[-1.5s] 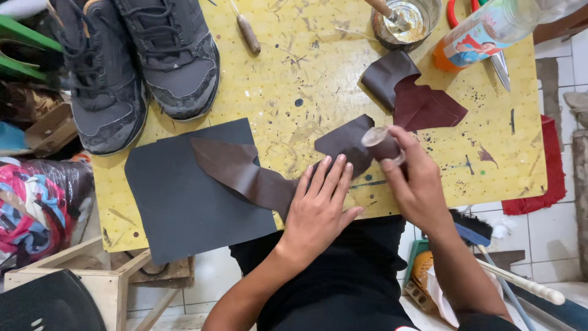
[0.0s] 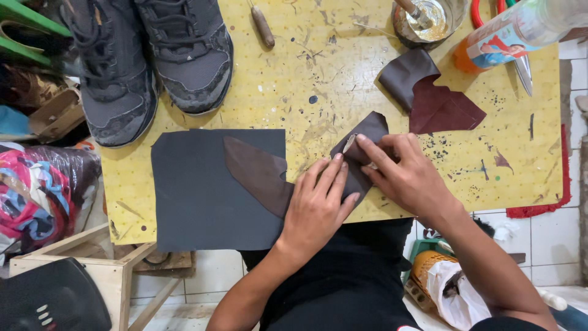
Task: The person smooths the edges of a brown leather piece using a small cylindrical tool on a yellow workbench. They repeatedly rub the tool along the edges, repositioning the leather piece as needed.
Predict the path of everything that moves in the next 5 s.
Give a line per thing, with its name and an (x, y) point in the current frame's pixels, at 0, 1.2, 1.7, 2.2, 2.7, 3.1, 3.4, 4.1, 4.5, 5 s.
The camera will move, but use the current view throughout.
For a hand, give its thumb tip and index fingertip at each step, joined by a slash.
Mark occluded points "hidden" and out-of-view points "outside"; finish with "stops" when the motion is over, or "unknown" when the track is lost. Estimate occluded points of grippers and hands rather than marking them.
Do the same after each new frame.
small cylindrical sanding tool: (359, 150) (371, 138) (348, 148) (374, 129) (389, 112) (374, 120) (368, 128) (345, 151) (405, 107) (401, 140)
left hand: (359, 193)/(345, 164) (354, 188)/(345, 162) (353, 189)/(344, 164) (353, 188)/(344, 163) (353, 188)/(345, 163) (353, 187)/(345, 162) (352, 187)/(344, 162) (352, 189)/(344, 166) (353, 199)/(345, 163) (350, 195)/(356, 172)
right hand: (363, 165)/(359, 138) (365, 148)/(361, 121) (353, 163)/(348, 135) (372, 140)/(372, 112) (389, 125)/(393, 93) (374, 134)/(377, 102) (371, 141)/(367, 112) (352, 164)/(344, 137) (401, 121)/(417, 84) (393, 151)/(403, 117)

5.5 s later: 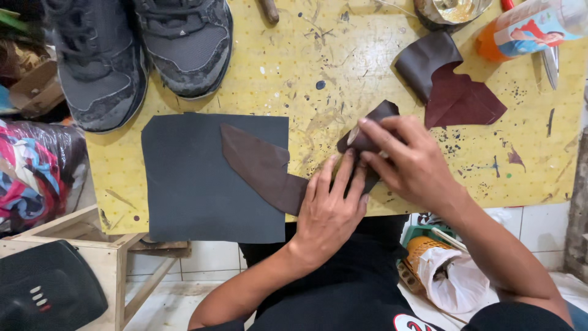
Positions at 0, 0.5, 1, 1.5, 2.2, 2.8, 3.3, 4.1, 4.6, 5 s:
long curved brown leather piece: (289, 191) (288, 192) (271, 181) (309, 193) (348, 170) (336, 115) stops
small cylindrical sanding tool: (364, 139) (363, 132) (391, 139) (407, 189) (387, 219) (376, 187) (382, 163) (370, 183) (380, 159) (367, 171)
dark gray square sheet: (215, 178) (215, 178) (205, 171) (197, 169) (219, 155) stops
left hand: (362, 192)/(364, 161) (365, 192)/(363, 163) (326, 206)/(338, 176) (280, 172)/(244, 132) (327, 105)/(349, 93) (359, 216)/(365, 200) (358, 213)/(361, 201) (361, 214)/(362, 200) (355, 210)/(358, 198) (354, 207)/(356, 200)
right hand: (364, 152)/(360, 122) (365, 144)/(357, 116) (389, 152)/(387, 119) (397, 195)/(411, 171) (377, 229)/(386, 201) (377, 197)/(372, 178) (385, 172)/(379, 152) (373, 191)/(365, 175) (378, 167)/(384, 144) (366, 182)/(369, 159)

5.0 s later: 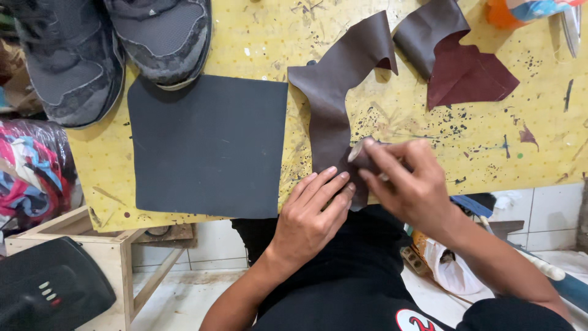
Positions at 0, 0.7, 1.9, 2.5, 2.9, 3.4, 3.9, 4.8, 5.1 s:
long curved brown leather piece: (326, 95) (325, 93) (326, 95) (326, 94) (325, 94) (325, 93) (326, 93) (333, 79) (336, 78)
small cylindrical sanding tool: (364, 158) (374, 166) (357, 194) (356, 171) (370, 147) (362, 156) (365, 156) (383, 158) (363, 180)
left hand: (350, 196)/(353, 189) (358, 195)/(343, 153) (356, 205)/(338, 145) (362, 202)/(338, 145) (364, 204)/(338, 144) (364, 205)/(339, 145) (365, 204)/(339, 144) (340, 164)/(366, 129) (346, 183)/(360, 132)
right hand: (364, 169)/(365, 145) (373, 178)/(379, 153) (359, 209)/(353, 185) (353, 182)/(356, 158) (366, 152)/(372, 129) (361, 166)/(364, 142) (364, 167)/(368, 140) (379, 168)/(385, 138) (365, 193)/(361, 167)

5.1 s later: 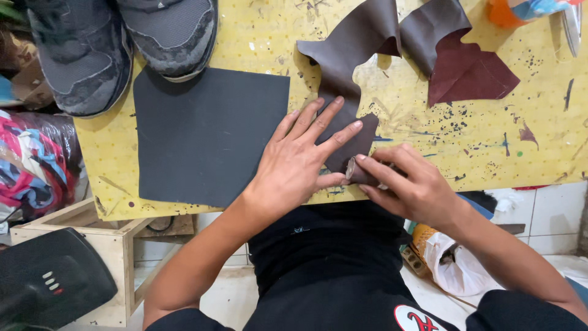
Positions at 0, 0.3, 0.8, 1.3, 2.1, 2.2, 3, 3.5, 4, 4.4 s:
long curved brown leather piece: (337, 72) (336, 71) (336, 70) (336, 69) (336, 68) (335, 69) (336, 69) (333, 72) (336, 84) (335, 100)
small cylindrical sanding tool: (363, 172) (360, 167) (354, 171) (368, 159) (374, 160) (366, 183) (365, 185) (364, 177) (376, 131) (370, 137)
left hand: (346, 176)/(361, 125) (344, 177)/(361, 124) (340, 181)/(358, 121) (344, 181)/(362, 121) (344, 183)/(363, 120) (340, 180)/(362, 121) (341, 181)/(363, 120) (358, 199)/(354, 182) (347, 209)/(351, 191) (333, 198)/(331, 196)
right hand: (364, 186)/(361, 159) (363, 181)/(357, 154) (357, 185)/(350, 158) (370, 174)/(366, 148) (376, 174)/(371, 149) (367, 196)/(357, 173) (368, 197)/(359, 176) (365, 185)/(356, 166) (376, 143)/(371, 120) (368, 154)/(371, 124)

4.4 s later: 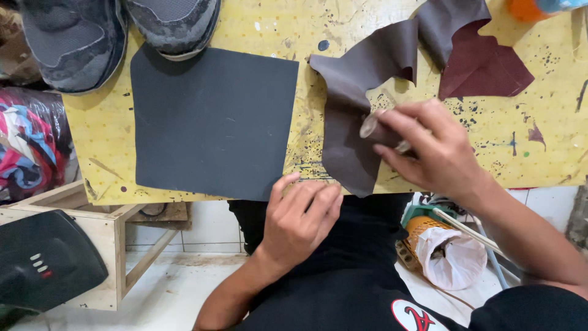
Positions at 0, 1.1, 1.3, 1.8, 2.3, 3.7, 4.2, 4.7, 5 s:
long curved brown leather piece: (347, 90) (363, 81) (368, 76) (372, 69) stops
small cylindrical sanding tool: (381, 131) (469, 88) (428, 117) (370, 119) (368, 126) (365, 160) (373, 125) (366, 143) (365, 141)
left hand: (339, 192)/(337, 191) (339, 143)/(356, 92) (335, 141)/(362, 95) (347, 172)/(370, 83) (344, 177)/(373, 83) stops
right hand: (377, 150)/(383, 118) (484, 88)/(465, 66) (428, 135)/(426, 97) (368, 134)/(366, 107) (367, 144)/(364, 118) (364, 177)/(351, 148) (370, 140)/(371, 115) (365, 163)/(358, 135) (365, 162)/(357, 133)

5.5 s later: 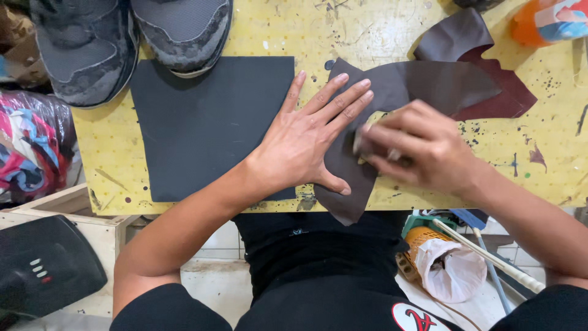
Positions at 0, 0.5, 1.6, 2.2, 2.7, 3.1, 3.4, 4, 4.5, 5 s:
small cylindrical sanding tool: (370, 143) (381, 117) (360, 155) (358, 154) (377, 116) (410, 97) (383, 129) (377, 122) (396, 101) (377, 123)
left hand: (344, 194)/(371, 94) (346, 194)/(371, 92) (346, 193)/(369, 90) (346, 193)/(368, 90) (347, 194)/(368, 90) (349, 195)/(365, 94) (354, 147)/(368, 101) (353, 161)/(369, 96) stops
right hand: (366, 156)/(365, 131) (373, 129)/(375, 102) (357, 171)/(352, 145) (357, 163)/(355, 137) (367, 127)/(377, 100) (402, 104)/(413, 79) (374, 143)/(383, 110) (370, 135)/(379, 105) (390, 110)/(400, 82) (371, 138)/(378, 108)

